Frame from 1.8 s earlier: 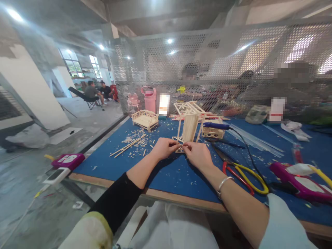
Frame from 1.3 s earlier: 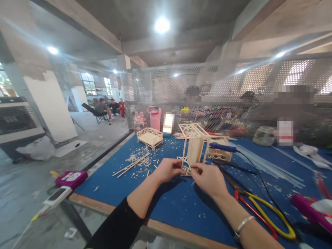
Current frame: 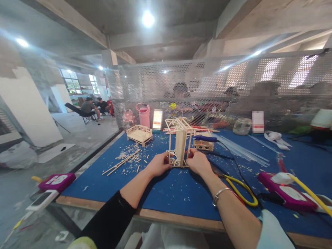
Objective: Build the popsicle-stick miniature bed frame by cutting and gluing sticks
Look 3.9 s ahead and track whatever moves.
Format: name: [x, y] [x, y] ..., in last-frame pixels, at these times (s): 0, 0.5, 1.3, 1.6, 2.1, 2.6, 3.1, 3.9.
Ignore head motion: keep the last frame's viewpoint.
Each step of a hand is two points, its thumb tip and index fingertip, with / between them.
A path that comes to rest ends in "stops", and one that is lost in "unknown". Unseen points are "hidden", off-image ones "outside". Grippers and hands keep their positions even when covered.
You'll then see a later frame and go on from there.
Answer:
left hand: [171, 168]/[173, 158] [169, 167]/[170, 162] [171, 161]/[169, 164] [170, 165]/[170, 163] [171, 166]/[169, 161] [172, 163]/[172, 161] [173, 160]/[173, 164] [172, 160]/[172, 166]
right hand: [190, 160]/[186, 156] [182, 176]/[171, 172] [189, 152]/[188, 156] [184, 176]/[195, 181] [180, 164]/[190, 169] [179, 162]/[177, 166] [177, 162]/[174, 164] [176, 162]/[173, 162]

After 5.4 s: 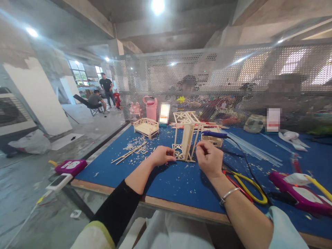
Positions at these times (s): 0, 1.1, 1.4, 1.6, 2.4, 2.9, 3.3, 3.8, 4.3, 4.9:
long wooden stick bed frame: [186, 137] [185, 142] [182, 144] [182, 144] [182, 146] [182, 143] [182, 141] [181, 142] [180, 143] [180, 145]
left hand: [177, 160]/[177, 157] [166, 135]/[166, 132] [163, 136]/[164, 134] [163, 137]/[165, 135] [156, 139]/[156, 143] [180, 148]/[183, 148] [183, 148]/[184, 149] [202, 186]/[198, 192] [189, 147]/[191, 146] [206, 212]/[211, 203]
right hand: [196, 147]/[193, 148] [181, 148]/[179, 152] [169, 160]/[174, 166] [170, 163]/[174, 166] [211, 133]/[214, 139] [195, 159]/[190, 152] [189, 149]/[189, 151] [188, 150]/[188, 151] [190, 156]/[187, 156] [198, 210]/[184, 186]

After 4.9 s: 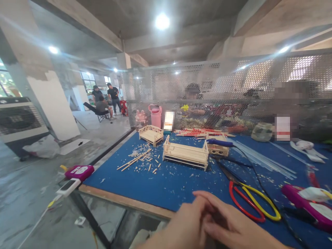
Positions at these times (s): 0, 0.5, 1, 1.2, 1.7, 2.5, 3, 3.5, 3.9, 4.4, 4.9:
short wooden stick piece: hidden hidden hidden hidden hidden hidden hidden [156, 159] [172, 159] hidden hidden
left hand: [214, 226]/[220, 216] [218, 202]/[230, 207] unknown

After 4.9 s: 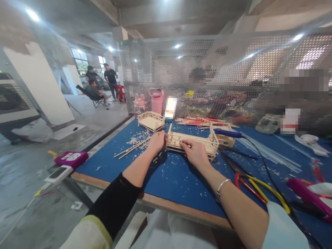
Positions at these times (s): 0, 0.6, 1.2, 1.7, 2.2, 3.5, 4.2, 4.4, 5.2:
left hand: [163, 131]/[167, 136] [165, 134]/[168, 137] [165, 135]/[169, 136] [166, 139]/[169, 138] [168, 143]/[171, 141] [168, 141]/[168, 138] [163, 126]/[163, 131] [164, 127]/[164, 132] [168, 130]/[169, 135]
right hand: [181, 142]/[178, 144] [180, 143]/[179, 146] [180, 143]/[179, 146] [183, 150]/[182, 155] [186, 150]/[187, 148] [187, 149]/[186, 153] [187, 146]/[186, 149] [187, 145]/[185, 144] [184, 144]/[181, 146]

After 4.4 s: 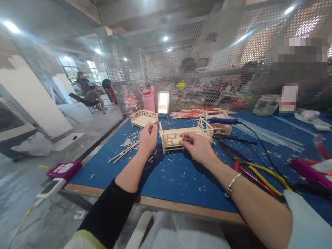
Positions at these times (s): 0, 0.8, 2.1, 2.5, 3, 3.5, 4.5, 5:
blue hot glue gun: [223, 121] [223, 121] [223, 121] [223, 121] [223, 121] [223, 121] [232, 119] [197, 158]
short wooden stick piece: hidden hidden hidden hidden [195, 182] [188, 169] [159, 156] [157, 161]
left hand: [156, 125]/[157, 130] [160, 127]/[161, 132] [158, 127]/[160, 131] [152, 124]/[154, 126] [200, 181]/[200, 193] [191, 170]/[189, 177] [161, 156]/[168, 165] [162, 156]/[169, 165]
right hand: [181, 141]/[179, 139] [178, 140]/[176, 143] [181, 138]/[181, 142] [181, 140]/[180, 143] [195, 184]/[191, 193] [225, 153]/[220, 149] [227, 124]/[222, 129] [197, 155]/[193, 158]

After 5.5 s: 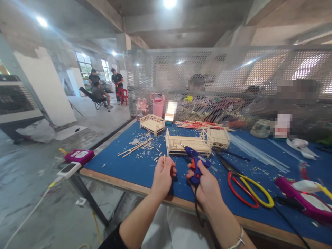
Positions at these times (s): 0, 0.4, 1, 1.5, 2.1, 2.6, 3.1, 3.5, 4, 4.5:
blue hot glue gun: [197, 160] [197, 160] [196, 159] [196, 159] [246, 112] [233, 124] [221, 134] stops
short wooden stick piece: [164, 158] [165, 158] [164, 157] [164, 158] [165, 158] [167, 157] [176, 161] hidden hidden hidden
left hand: [171, 155]/[173, 165] [171, 155]/[173, 165] [171, 155]/[173, 165] [171, 155]/[173, 165] [168, 156]/[173, 165] [170, 158]/[175, 167] [180, 163]/[183, 160] [174, 158]/[174, 159] [176, 158]/[176, 163] [162, 146]/[156, 143]
right hand: [196, 159]/[193, 163] [196, 158]/[193, 163] [195, 157]/[194, 163] [196, 158]/[193, 163] [239, 119]/[237, 121] unknown

